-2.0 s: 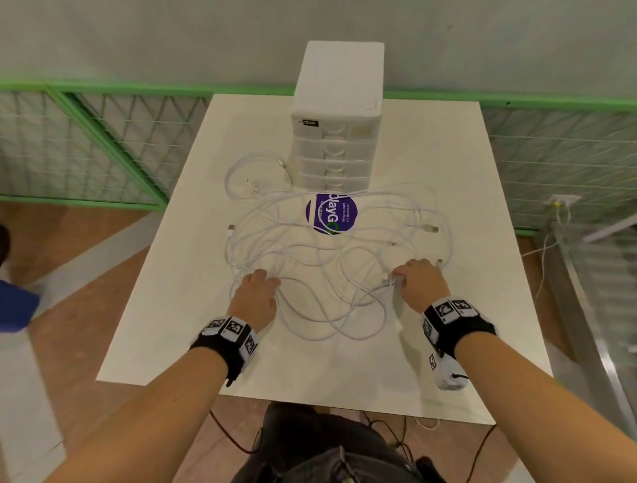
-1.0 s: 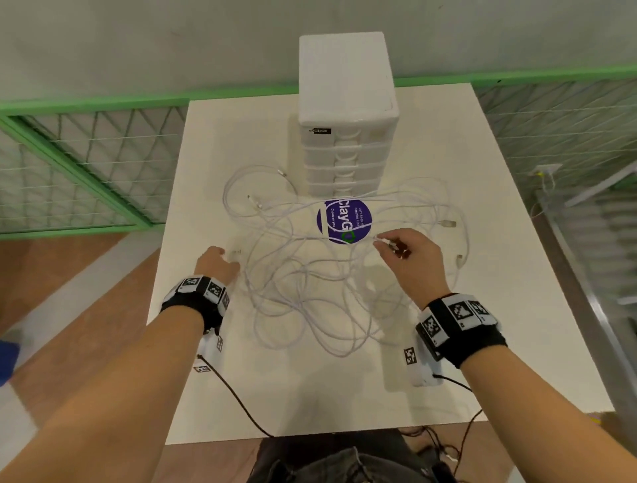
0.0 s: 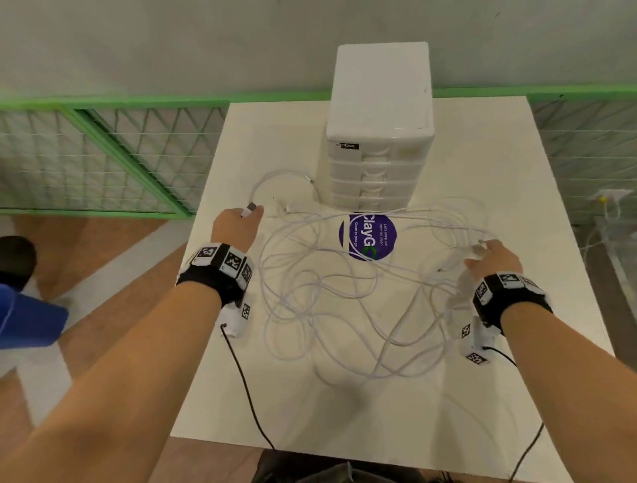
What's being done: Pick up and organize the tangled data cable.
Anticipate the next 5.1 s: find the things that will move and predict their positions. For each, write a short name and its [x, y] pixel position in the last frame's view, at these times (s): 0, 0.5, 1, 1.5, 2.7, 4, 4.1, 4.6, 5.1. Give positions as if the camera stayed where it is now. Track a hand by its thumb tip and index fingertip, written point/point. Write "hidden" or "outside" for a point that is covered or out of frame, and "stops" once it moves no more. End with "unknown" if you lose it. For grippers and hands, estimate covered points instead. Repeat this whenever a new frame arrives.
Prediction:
bunch of white data cables: [363, 284] [358, 287] [347, 285] [345, 272] [373, 306] [383, 306] [383, 307] [377, 303] [379, 303]
left hand: [259, 207]/[256, 232] [275, 206]/[269, 216] [301, 204]/[296, 217] [333, 209]/[345, 211] [392, 229]/[410, 223] [393, 223]/[413, 209] [389, 221]/[416, 214] [399, 244]/[372, 203] [399, 242]/[403, 235]
right hand: [470, 267]/[479, 256] [446, 242]/[453, 242] [398, 219]/[389, 203] [366, 203]/[356, 200] [358, 261]/[348, 246] [365, 275]/[355, 260] [364, 275]/[349, 260] [365, 275]/[349, 242] [379, 267]/[376, 267]

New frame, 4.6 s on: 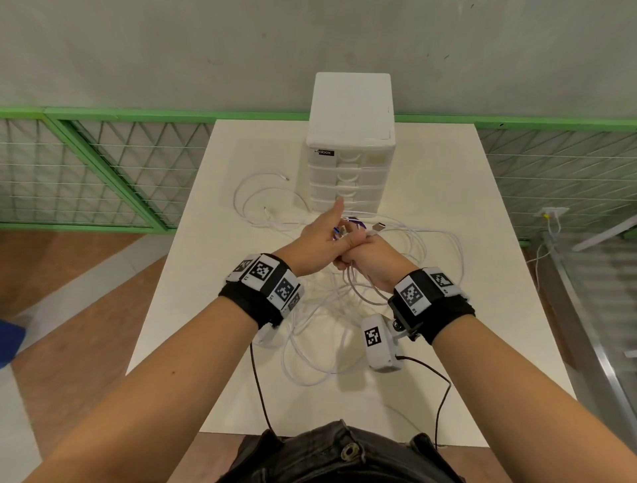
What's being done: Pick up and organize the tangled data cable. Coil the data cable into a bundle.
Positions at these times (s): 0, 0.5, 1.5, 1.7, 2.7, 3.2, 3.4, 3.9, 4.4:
bunch of white data cables: [350, 283] [352, 281] [353, 293] [355, 288] [346, 292] [348, 284] [350, 283] [344, 264] [319, 242]
left hand: [368, 229]/[345, 199] [367, 227]/[371, 222] [370, 216]/[367, 228] [358, 216]/[356, 225] [343, 237]/[355, 218] [351, 225]/[335, 260] [344, 239]/[329, 270] [346, 174]/[350, 215] [298, 101]/[321, 118]
right hand: [339, 259]/[326, 231] [351, 252]/[349, 250] [348, 263]/[352, 269] [343, 243]/[341, 243] [351, 255]/[347, 267] [359, 245]/[366, 246] [373, 232]/[365, 244] [361, 164]/[346, 163] [311, 253]/[307, 260]

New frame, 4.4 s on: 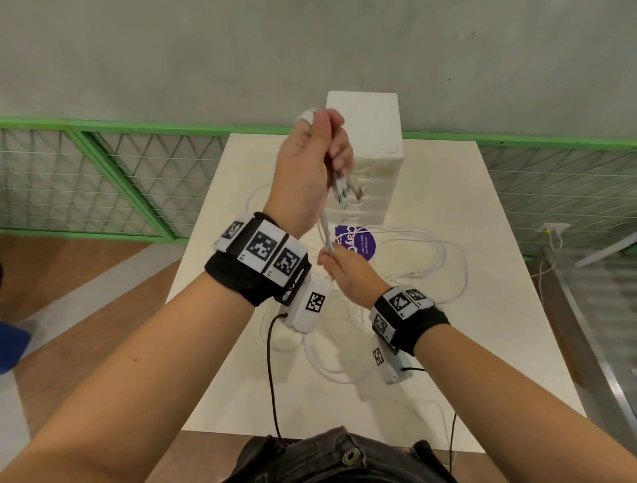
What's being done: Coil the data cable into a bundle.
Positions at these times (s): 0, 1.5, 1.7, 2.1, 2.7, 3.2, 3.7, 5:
bunch of white data cables: [333, 244] [350, 277] [357, 277] [351, 259] [324, 249] [354, 272] [351, 249] [349, 256]
left hand: [321, 115]/[342, 130] [351, 252]/[321, 257] [372, 251]/[342, 274] [368, 174]/[368, 224] [310, 133]/[316, 151] [364, 237]/[339, 272] [366, 175]/[372, 229] [327, 218]/[297, 225]
right hand: [324, 256]/[320, 263] [368, 231]/[383, 243] [363, 220]/[376, 238] [370, 215]/[352, 251] [333, 269]/[334, 278] [375, 236]/[366, 235] [356, 250]/[356, 255] [362, 261]/[372, 259]

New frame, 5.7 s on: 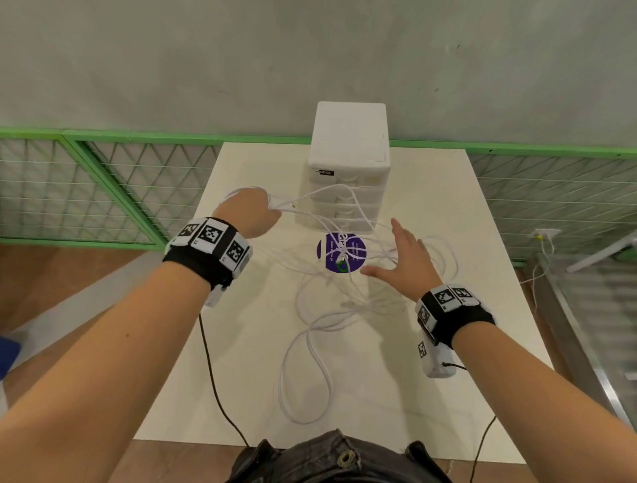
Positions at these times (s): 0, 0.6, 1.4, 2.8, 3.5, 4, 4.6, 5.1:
left hand: [277, 210]/[262, 216] [346, 235]/[318, 244] [326, 167]/[329, 199] [328, 225]/[315, 247] [345, 270]/[325, 271] [332, 263]/[324, 260] [332, 250]/[329, 242] [345, 248]/[341, 257]
right hand: [361, 267]/[393, 222] [352, 237]/[342, 231] [324, 250]/[325, 252] [330, 247]/[316, 232] [321, 257]/[303, 223] [330, 245]/[317, 233] [336, 233]/[334, 230] [327, 239]/[315, 226]

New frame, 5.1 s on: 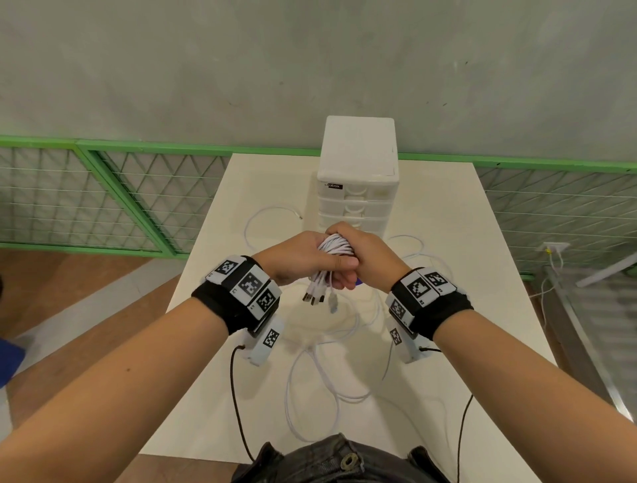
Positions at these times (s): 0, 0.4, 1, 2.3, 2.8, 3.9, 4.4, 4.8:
bunch of white data cables: [331, 254] [333, 251] [332, 258] [293, 217] [304, 234] [307, 234] [326, 252] [332, 231]
left hand: [355, 264]/[350, 273] [355, 238]/[338, 256] [347, 232]/[338, 260] [280, 176]/[293, 186] [319, 241]/[304, 242] [320, 234]/[296, 247] [346, 262]/[320, 273] [345, 211]/[328, 240]
right hand: [336, 254]/[324, 240] [342, 255]/[327, 239] [351, 240]/[339, 234] [322, 309]/[322, 309] [319, 283]/[315, 290] [351, 256]/[362, 209] [356, 223]/[354, 223] [338, 243]/[330, 245]

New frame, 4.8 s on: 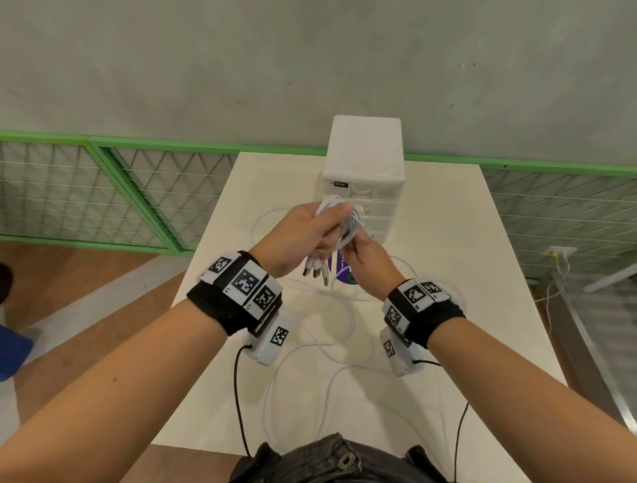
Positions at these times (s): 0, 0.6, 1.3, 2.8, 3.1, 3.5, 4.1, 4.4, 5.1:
bunch of white data cables: [336, 227] [317, 216] [312, 203] [328, 200] [318, 208] [321, 208] [303, 201] [335, 207] [275, 182]
left hand: [350, 207]/[333, 235] [323, 182]/[321, 201] [327, 214]/[319, 208] [325, 185]/[317, 208] [317, 197]/[299, 217] [333, 187]/[321, 213] [293, 168]/[284, 203] [346, 183]/[334, 213] [262, 145]/[257, 174]
right hand: [342, 240]/[334, 241] [332, 266]/[327, 268] [355, 247]/[340, 254] [378, 234]/[372, 238] [394, 232]/[409, 243] [389, 238]/[388, 247] [392, 265]/[368, 260] [337, 231]/[365, 262] [381, 291]/[371, 295]

